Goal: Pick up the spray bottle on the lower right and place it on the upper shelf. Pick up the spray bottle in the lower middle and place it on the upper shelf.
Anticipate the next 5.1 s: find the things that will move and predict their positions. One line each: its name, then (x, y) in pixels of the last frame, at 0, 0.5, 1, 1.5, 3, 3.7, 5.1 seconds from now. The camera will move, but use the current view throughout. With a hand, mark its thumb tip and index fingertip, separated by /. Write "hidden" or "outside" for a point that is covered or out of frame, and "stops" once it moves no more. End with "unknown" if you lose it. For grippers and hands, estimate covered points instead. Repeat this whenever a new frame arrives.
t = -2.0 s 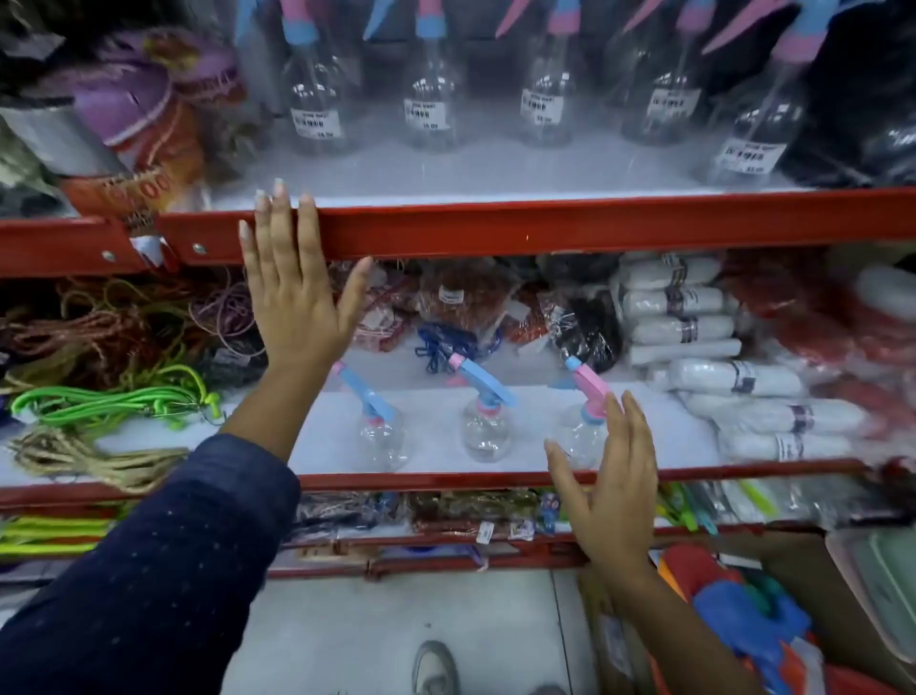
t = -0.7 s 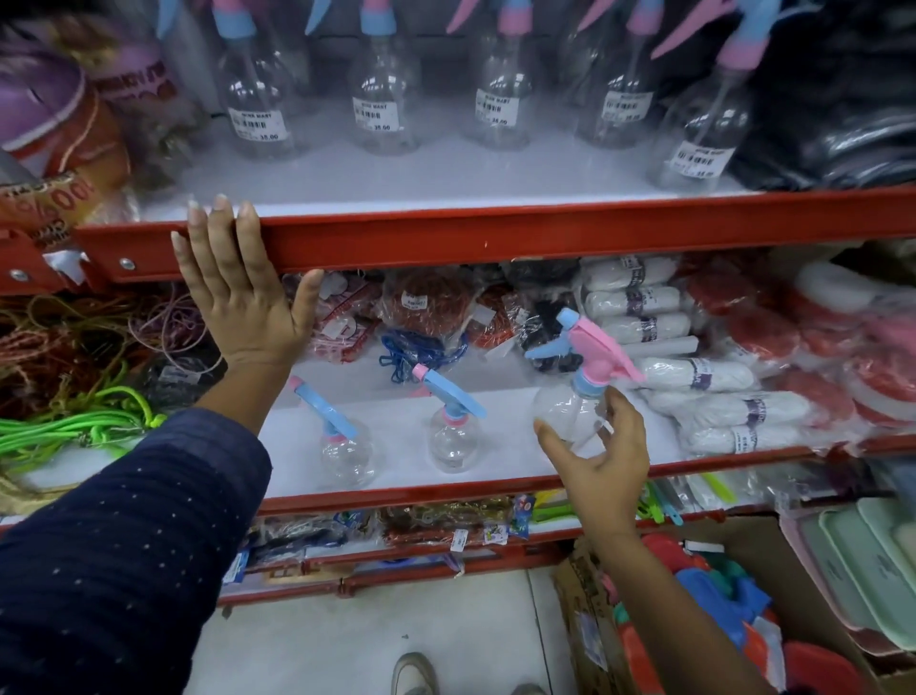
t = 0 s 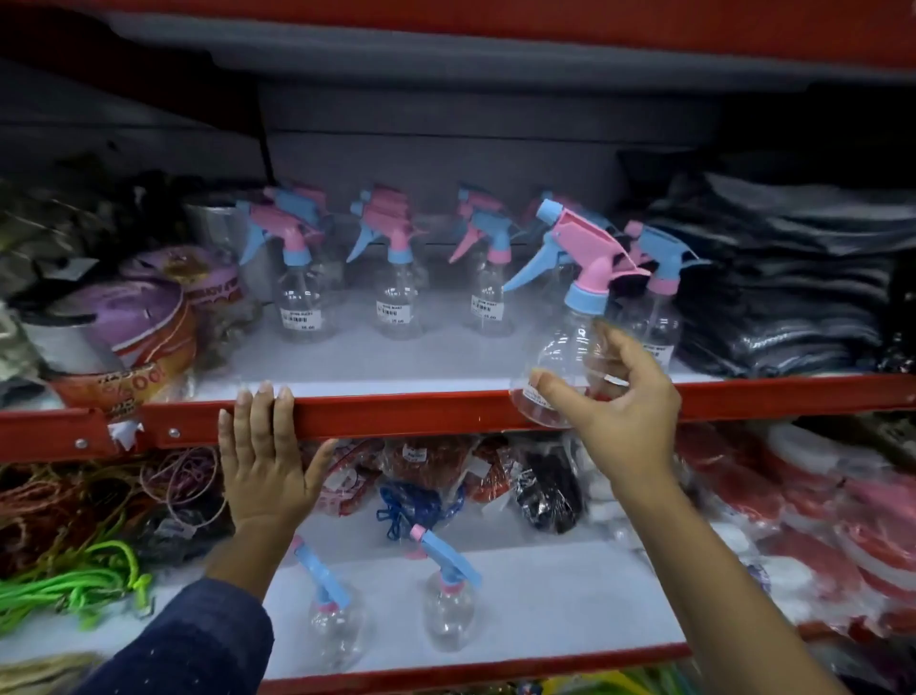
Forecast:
clear spray bottle with pink head and blue trigger: (575, 327) (515, 306) (514, 304) (512, 303) (516, 312) stops
clear spray bottle with blue head and pink trigger: (449, 593) (449, 593) (449, 593) (449, 593) (449, 591) (477, 471) (404, 308)
right hand: (537, 375)/(584, 320) (486, 337)/(532, 306) (480, 333)/(537, 300) (487, 328)/(528, 295) (429, 624)/(464, 569) (441, 528)/(480, 462) (362, 334)/(425, 295)

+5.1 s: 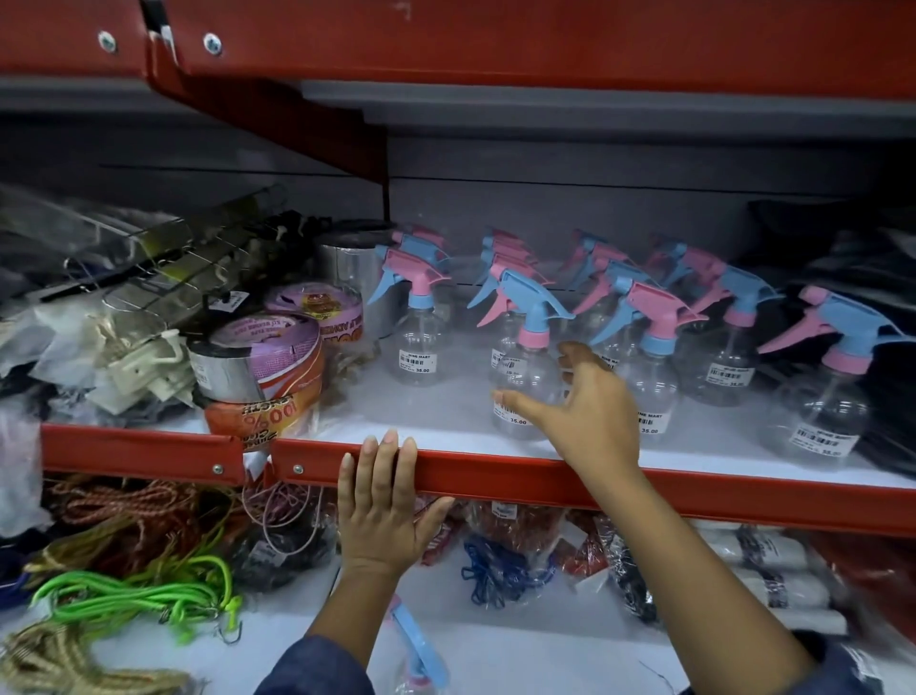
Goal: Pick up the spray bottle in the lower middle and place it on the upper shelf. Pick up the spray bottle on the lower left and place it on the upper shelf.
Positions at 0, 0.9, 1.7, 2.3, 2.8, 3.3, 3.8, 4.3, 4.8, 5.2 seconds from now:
clear spray bottle with blue head and pink trigger: (419, 666) (419, 666) (419, 666) (421, 678) (471, 686) (491, 551) (424, 354) (401, 348) stops
left hand: (444, 484)/(404, 430) (445, 486)/(403, 431) (444, 489)/(401, 439) (445, 489)/(408, 440) (442, 485)/(404, 436) (398, 470)/(354, 415) (390, 473)/(353, 417) stops
right hand: (493, 389)/(554, 350) (512, 380)/(551, 324) (470, 677)/(505, 592) outside/(436, 649) outside/(478, 655) (465, 634)/(500, 539) (397, 414)/(430, 348) (371, 380)/(417, 342) (368, 384)/(434, 358) (386, 380)/(432, 348)

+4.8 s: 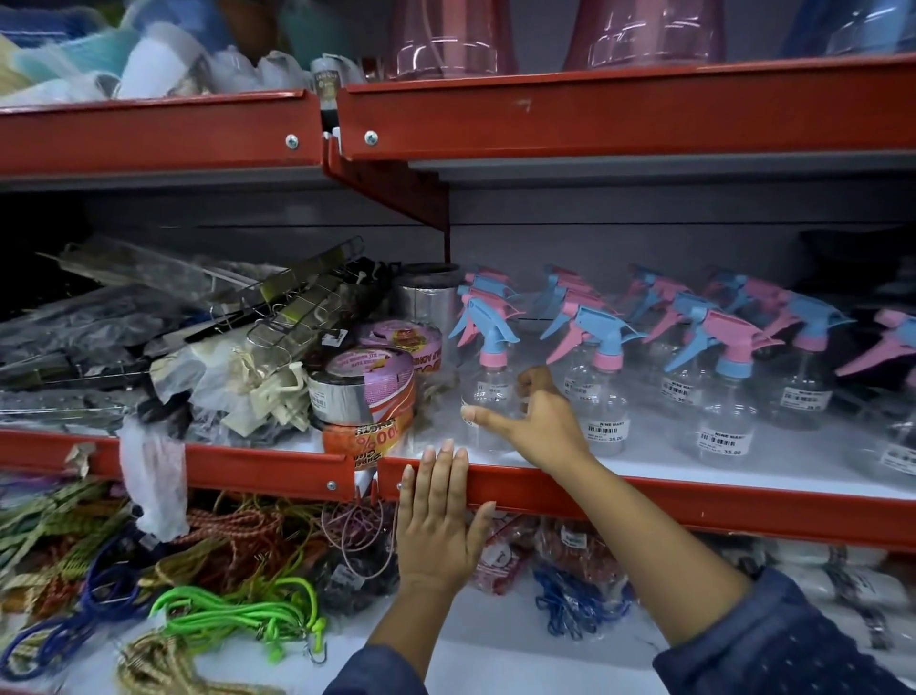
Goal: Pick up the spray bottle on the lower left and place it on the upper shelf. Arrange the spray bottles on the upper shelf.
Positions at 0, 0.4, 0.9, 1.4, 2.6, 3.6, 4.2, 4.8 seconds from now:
left hand: (484, 489)/(455, 438) (485, 490)/(455, 437) (485, 491)/(454, 442) (454, 427)/(453, 411) (441, 348)/(470, 368) (593, 350)/(569, 373) (535, 389)/(527, 391) (703, 364)/(682, 380)
right hand: (465, 408)/(517, 385) (479, 405)/(513, 376) (489, 403)/(511, 367) (514, 393)/(533, 368) (493, 417)/(491, 410) (618, 417)/(622, 388) (610, 419)/(637, 374) (749, 396)/(788, 364)

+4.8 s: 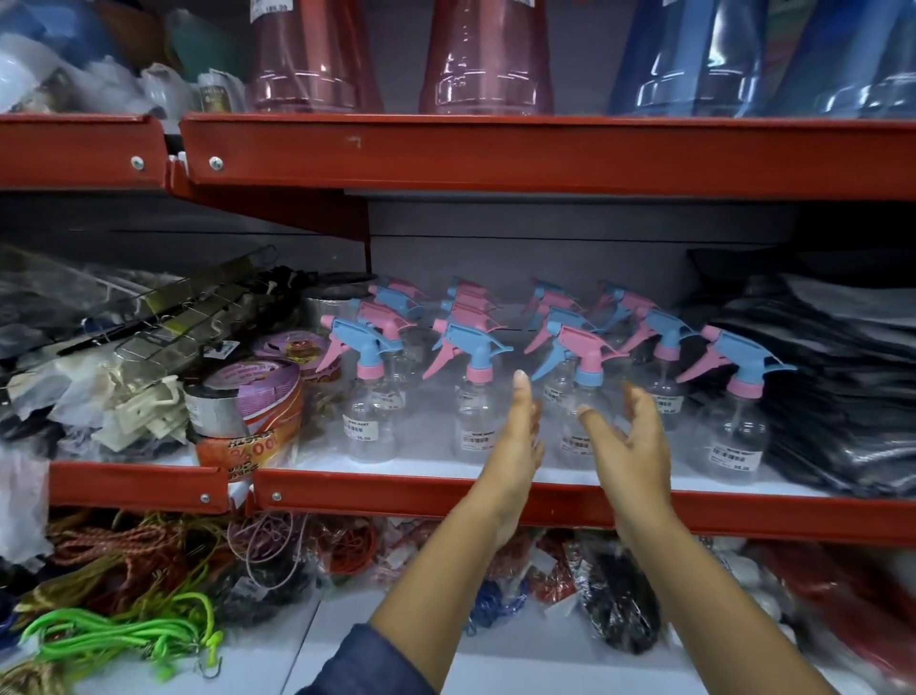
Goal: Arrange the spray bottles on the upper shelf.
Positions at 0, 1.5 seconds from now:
left hand: (528, 377)/(537, 389) (717, 367)/(693, 384)
right hand: (584, 404)/(623, 374) (756, 434)/(778, 402)

